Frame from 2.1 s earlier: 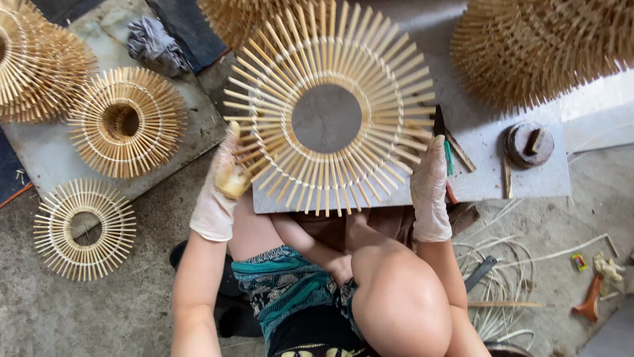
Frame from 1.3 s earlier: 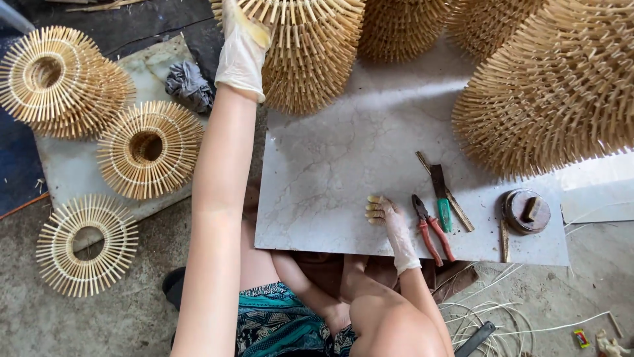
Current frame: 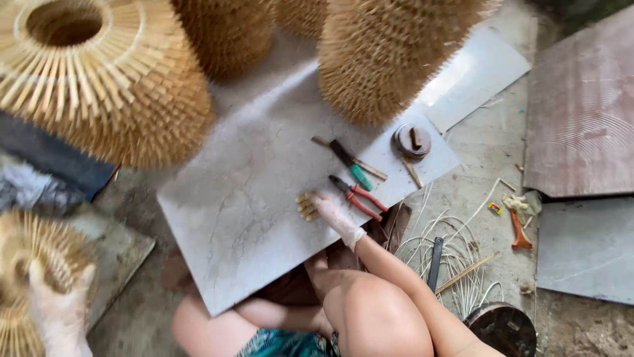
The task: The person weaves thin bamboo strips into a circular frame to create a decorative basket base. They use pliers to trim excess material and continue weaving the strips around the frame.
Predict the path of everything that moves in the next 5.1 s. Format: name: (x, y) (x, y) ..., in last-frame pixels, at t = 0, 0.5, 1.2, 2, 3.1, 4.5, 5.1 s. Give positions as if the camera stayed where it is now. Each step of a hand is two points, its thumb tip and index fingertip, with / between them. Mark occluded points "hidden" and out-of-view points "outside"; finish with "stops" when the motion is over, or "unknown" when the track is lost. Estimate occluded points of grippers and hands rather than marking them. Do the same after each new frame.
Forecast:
woven bamboo spoked ring: (25, 283) (247, 214) (249, 211) (249, 209) (247, 216) (247, 201) (257, 220)
left hand: (69, 269)/(34, 250) (189, 250)/(194, 242) (271, 240)/(258, 222) (284, 223)/(274, 203) (236, 208)/(228, 197) (259, 236)/(251, 223) (242, 221)/(219, 199)
right hand: (308, 195)/(299, 200) (334, 209)/(327, 216) (311, 208)/(306, 213) (306, 209)/(303, 211) (270, 206)/(272, 186) (287, 191)/(282, 190) (276, 241)/(268, 230)

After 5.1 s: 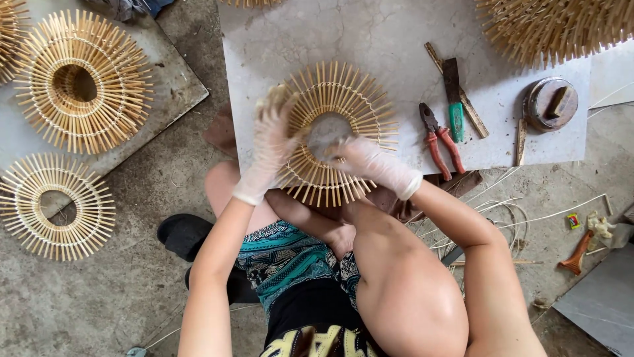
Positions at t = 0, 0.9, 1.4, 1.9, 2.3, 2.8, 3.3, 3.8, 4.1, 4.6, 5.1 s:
woven bamboo spoked ring: (330, 136) (330, 134) (333, 135) (301, 156) (326, 126) (324, 127) (326, 132) (328, 131) (325, 132) stops
left hand: (310, 128)/(295, 92) (330, 117)/(321, 77) (328, 117)/(324, 78) (295, 135)/(288, 101) (326, 108)/(322, 66) (332, 109)/(332, 72) (324, 114)/(317, 72) (327, 111)/(318, 71) (334, 116)/(335, 74) (329, 115)/(321, 75) (326, 115)/(322, 79)
right hand: (333, 163)/(328, 148) (329, 63)/(331, 55) (328, 63)/(323, 58) (292, 91)/(288, 83) (347, 45)/(343, 36) (344, 62)/(342, 51) (323, 61)/(321, 50) (321, 61)/(318, 48) (350, 69)/(351, 60) (332, 66)/(330, 55) (329, 64)/(328, 57)

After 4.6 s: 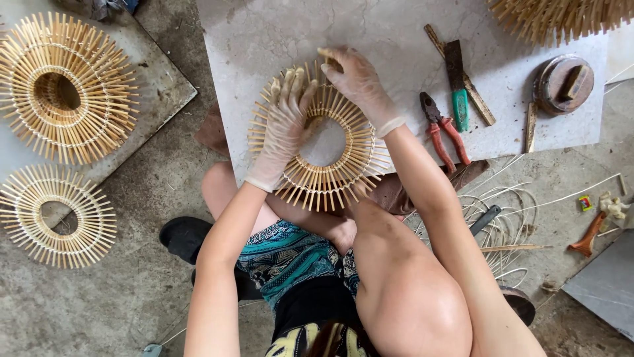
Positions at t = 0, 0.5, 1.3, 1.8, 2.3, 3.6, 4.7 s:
left hand: (324, 119)/(311, 78) (321, 118)/(313, 81) (328, 121)/(331, 86) (313, 119)/(315, 86) (322, 120)/(318, 84) (326, 118)/(321, 80) (326, 119)/(327, 81)
right hand: (323, 67)/(321, 54) (320, 65)/(318, 57) (347, 73)/(343, 66) (319, 64)/(319, 58) (329, 65)/(333, 63) (334, 66)/(333, 54) (345, 69)/(351, 70)

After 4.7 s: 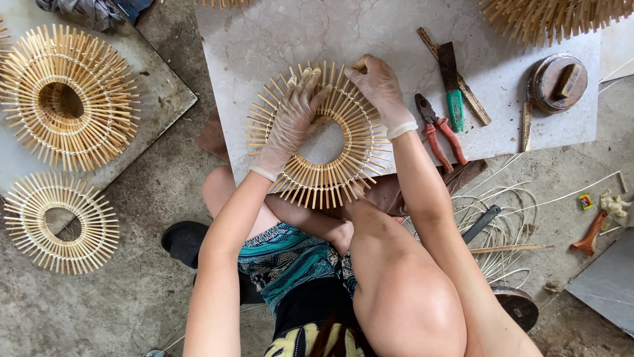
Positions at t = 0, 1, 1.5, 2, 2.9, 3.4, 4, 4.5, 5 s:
woven bamboo spoked ring: (319, 139) (317, 142) (318, 142) (315, 141) (314, 143) (312, 144) (310, 139) (310, 148) (310, 152)
left hand: (327, 121)/(328, 84) (320, 125)/(313, 86) (320, 122)/(311, 87) (320, 126)/(319, 85) (312, 127)/(311, 87) (310, 126)/(298, 89) (317, 119)/(316, 79) (311, 125)/(308, 91) (310, 130)/(299, 98)
right hand: (345, 71)/(351, 73) (328, 67)/(332, 65) (321, 67)/(326, 68) (338, 73)/(337, 62) (325, 72)/(323, 64) (309, 73)/(306, 65) (326, 68)/(325, 56) (317, 78)/(317, 67) (306, 80)/(300, 73)

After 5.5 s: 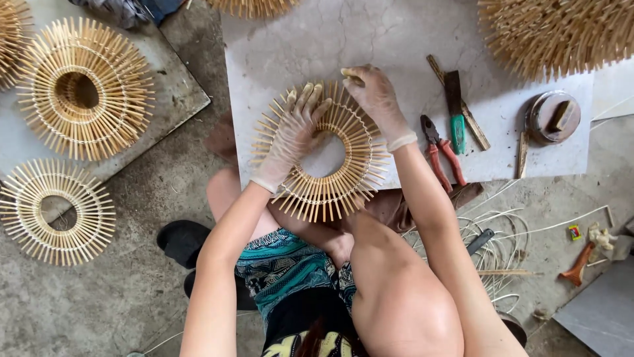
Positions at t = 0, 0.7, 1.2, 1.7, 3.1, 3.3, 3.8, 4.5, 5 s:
woven bamboo spoked ring: (320, 153) (331, 148) (325, 153) (327, 153) (323, 149) (323, 152) (325, 152) (325, 152) (334, 150)
left hand: (332, 135)/(328, 96) (328, 131)/(324, 95) (329, 137)/(323, 96) (334, 137)/(333, 99) (322, 134)/(320, 92) (332, 133)/(333, 100) (369, 166)/(368, 154) (351, 168)/(358, 134) (341, 132)/(344, 98)
right hand: (346, 81)/(346, 70) (327, 80)/(321, 74) (335, 86)/(329, 76) (343, 89)/(342, 76) (340, 78)/(339, 69) (339, 86)/(336, 77) (345, 71)/(345, 62) (369, 84)/(369, 74) (358, 84)/(356, 78)

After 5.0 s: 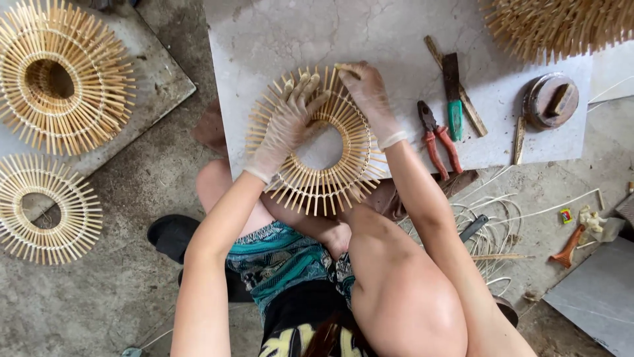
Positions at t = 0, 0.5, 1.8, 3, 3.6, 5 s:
right hand: (341, 74)/(339, 67) (326, 69)/(326, 61) (327, 65)/(326, 59) (333, 61)/(333, 56) (338, 66)/(338, 57) (341, 62)/(339, 50)

